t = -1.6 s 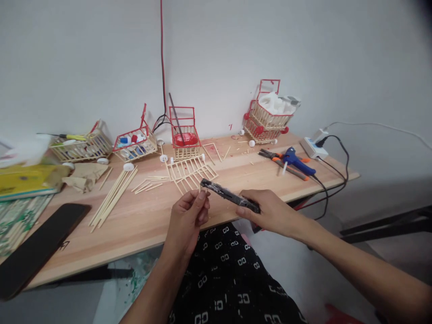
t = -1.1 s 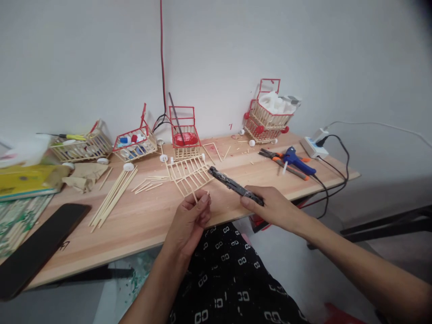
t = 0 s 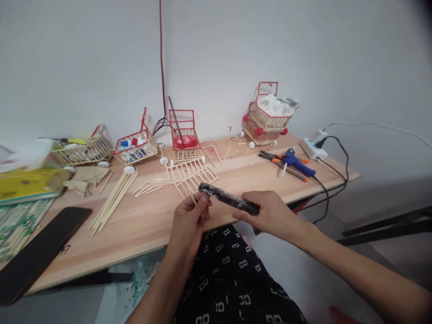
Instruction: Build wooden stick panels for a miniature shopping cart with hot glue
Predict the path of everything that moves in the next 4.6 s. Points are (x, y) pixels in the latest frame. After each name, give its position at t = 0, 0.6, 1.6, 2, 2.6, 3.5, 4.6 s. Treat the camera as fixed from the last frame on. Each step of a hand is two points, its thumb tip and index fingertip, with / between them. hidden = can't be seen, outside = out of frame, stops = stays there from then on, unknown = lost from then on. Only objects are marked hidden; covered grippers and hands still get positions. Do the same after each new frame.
black cutting pliers: (227, 198) (230, 199) (231, 200) (233, 203) (232, 204) (238, 174) (241, 161)
short wooden stick: (193, 199) (199, 200) (201, 202) (203, 203) (203, 204) (196, 200) (215, 179)
left hand: (210, 196)/(208, 202) (214, 200)/(209, 206) (216, 203)/(211, 209) (218, 205)/(212, 213) (217, 205)/(211, 214) (205, 198)/(208, 212) (223, 180)/(225, 188)
right hand: (232, 213)/(248, 213) (236, 214)/(244, 202) (239, 214)/(247, 203) (240, 220)/(248, 207) (239, 219)/(251, 210) (243, 182)/(253, 199) (231, 172)/(230, 181)

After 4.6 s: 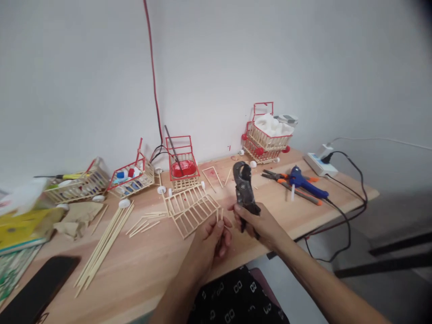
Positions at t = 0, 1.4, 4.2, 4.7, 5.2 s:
black cutting pliers: (244, 191) (252, 183) (269, 147) (299, 145) (312, 144)
short wooden stick: (217, 216) (238, 213) (250, 163) (269, 153) (274, 153)
short wooden stick: (222, 215) (241, 216) (250, 167) (270, 157) (275, 157)
wooden stick: (227, 176) (227, 176) (227, 176) (227, 176) (233, 196)
left hand: (226, 219)/(230, 227) (211, 243)/(213, 234) unknown
right hand: (234, 206)/(234, 214) (239, 202)/(247, 210) (259, 155)/(257, 158) (281, 148)/(277, 152) (286, 147)/(280, 152)

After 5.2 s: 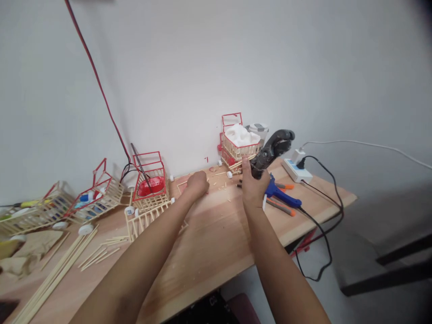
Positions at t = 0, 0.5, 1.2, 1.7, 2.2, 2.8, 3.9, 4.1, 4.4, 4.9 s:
black cutting pliers: (269, 154) (221, 161) (234, 157) (191, 183) (168, 205) (165, 203) (169, 225) (186, 206) (189, 206) (188, 210)
short wooden stick: (236, 165) (207, 184) (214, 179) (188, 216) (171, 253) (159, 247) (150, 271) (141, 282) (137, 283) (140, 273)
short wooden stick: (237, 168) (207, 187) (215, 183) (185, 220) (159, 262) (149, 253) (150, 281) (185, 244) hidden hidden
wooden stick: (204, 210) (207, 242) (209, 259) (173, 227) (159, 244) (154, 244) (154, 265) (145, 280) (141, 283) (144, 273)
left hand: (210, 184)/(206, 180) (201, 209)/(209, 210) (194, 246)/(196, 253) (166, 223)/(167, 224) (153, 236)/(154, 229) (153, 243)/(161, 249) (154, 280)/(156, 267) (147, 288)/(151, 277) (144, 286)/(147, 279) (142, 284)/(145, 282)
right hand: (244, 158)/(243, 163) (211, 173)/(215, 178) (220, 169)/(220, 176) (184, 206)/(195, 212) (158, 236)/(173, 242) (154, 230)/(168, 233) (160, 251)/(168, 253) (186, 226)/(190, 228) (196, 217)/(201, 221) (181, 231)/(190, 231)

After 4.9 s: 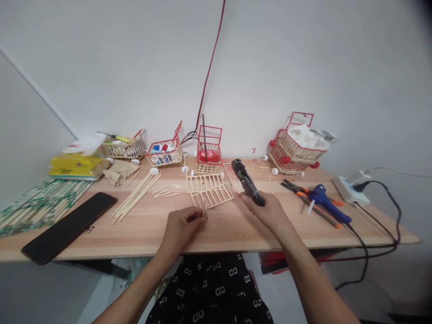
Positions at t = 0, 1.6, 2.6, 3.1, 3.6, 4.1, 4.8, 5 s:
black cutting pliers: (248, 183) (213, 218) (234, 193) (227, 198) (252, 241) (251, 238) (254, 241) (254, 242)
short wooden stick: (204, 212) hidden (219, 227) (214, 238) (214, 241) (221, 247) stops
wooden stick: (207, 213) hidden (222, 224) (217, 234) (218, 232) (224, 244) (225, 247) (226, 248)
left hand: (206, 219)/(207, 220) (213, 222)/(213, 228) (225, 239)/(221, 230) (226, 229)/(224, 240) (221, 237)/(221, 247) (228, 246)/(229, 254) (230, 248)/(232, 255) (230, 250)/(233, 254)
right hand: (241, 196)/(242, 200) (225, 223)/(216, 215) (221, 210)/(228, 220) (219, 216)/(225, 223) (265, 243)/(258, 265) (265, 245)/(259, 264) (266, 251)/(263, 267) (265, 253)/(264, 269)

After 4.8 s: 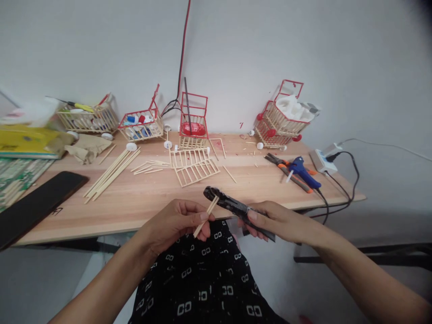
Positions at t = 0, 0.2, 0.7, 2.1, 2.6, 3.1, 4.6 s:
black cutting pliers: (236, 208) (236, 209) (235, 209) (230, 201) (221, 200) (195, 192) (263, 144)
short wooden stick: (205, 218) (205, 218) (204, 220) (203, 214) (197, 215) (171, 210) hidden
wooden stick: (208, 215) (208, 216) (207, 217) (207, 210) (201, 212) (176, 205) hidden
left hand: (212, 216)/(215, 222) (213, 217)/(215, 221) (213, 218)/(216, 223) (216, 211)/(212, 220) (206, 213)/(204, 222) (179, 207)/(178, 211) (234, 172)/(229, 174)
right hand: (246, 215)/(243, 229) (246, 217)/(244, 230) (244, 221)/(247, 231) (233, 213)/(245, 220) (227, 211)/(241, 215) (201, 201)/(221, 203) (270, 144)/(253, 161)

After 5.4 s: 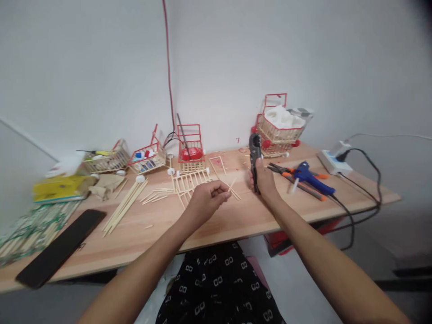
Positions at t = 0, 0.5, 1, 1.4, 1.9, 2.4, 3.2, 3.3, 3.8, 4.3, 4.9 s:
black cutting pliers: (255, 158) (249, 163) (248, 164) (249, 164) (225, 168) (217, 181) (223, 175) (225, 173) (225, 191) (225, 190) (228, 189)
short wooden stick: (231, 186) (113, 189) (135, 194) (157, 200) (188, 207) (210, 219) (203, 208) (202, 209) (191, 209) (193, 209) (197, 208)
wooden stick: (121, 188) (121, 188) (116, 187) (112, 184) (194, 207) (215, 224) (208, 214) (207, 214) (193, 210) (184, 206) (185, 206)
left hand: (228, 193)/(227, 198) (113, 198)/(107, 203) (122, 187)/(118, 186) (120, 184)/(119, 186) (201, 208)/(201, 211) (219, 219)/(222, 223) (211, 216)/(213, 224) (208, 215)/(210, 224) (201, 210)/(204, 223) (192, 206)/(195, 209) (196, 207)/(197, 211)
right hand: (259, 159)/(250, 177) (251, 162)/(247, 180) (249, 163)/(246, 181) (250, 163)/(247, 181) (216, 185)/(218, 192) (206, 203)/(213, 211) (207, 194)/(212, 198) (208, 194)/(212, 194) (207, 207)/(209, 214) (207, 207)/(212, 221) (210, 209)/(214, 220)

